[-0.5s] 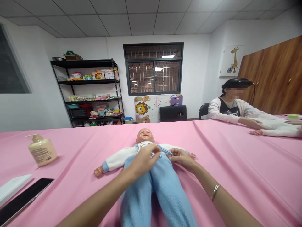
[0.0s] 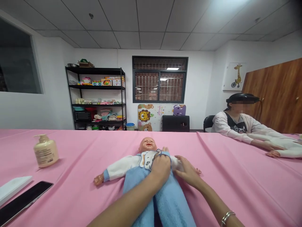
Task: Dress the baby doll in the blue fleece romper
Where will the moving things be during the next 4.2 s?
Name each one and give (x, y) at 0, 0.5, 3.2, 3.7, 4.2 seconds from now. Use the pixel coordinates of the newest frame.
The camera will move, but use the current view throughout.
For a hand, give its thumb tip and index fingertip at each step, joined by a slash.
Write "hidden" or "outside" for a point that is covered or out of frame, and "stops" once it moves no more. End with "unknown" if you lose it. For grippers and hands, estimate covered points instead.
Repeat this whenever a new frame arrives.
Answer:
left hand: (167, 164)/(169, 154) (169, 165)/(169, 154) (170, 168)/(170, 159) (134, 154)/(132, 163) (134, 169)/(133, 175)
right hand: (176, 171)/(176, 159) (183, 159)/(189, 146) unknown

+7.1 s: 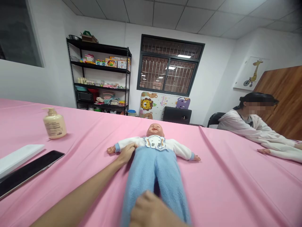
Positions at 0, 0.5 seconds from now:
left hand: (136, 148)/(138, 151) (141, 143)/(137, 148)
right hand: outside/(133, 225) (162, 155)/(163, 151)

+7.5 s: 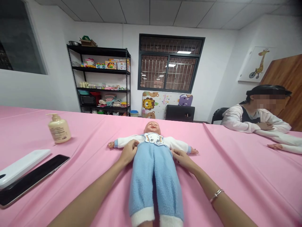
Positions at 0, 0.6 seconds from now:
left hand: (135, 147)/(139, 144) (136, 150)/(138, 151)
right hand: (170, 152)/(172, 158) (142, 223)/(150, 210)

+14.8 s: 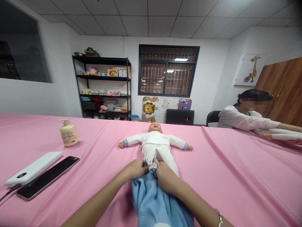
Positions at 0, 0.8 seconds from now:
blue fleece romper: (156, 199) (158, 175)
left hand: (153, 168)/(149, 169) (149, 156)/(151, 156)

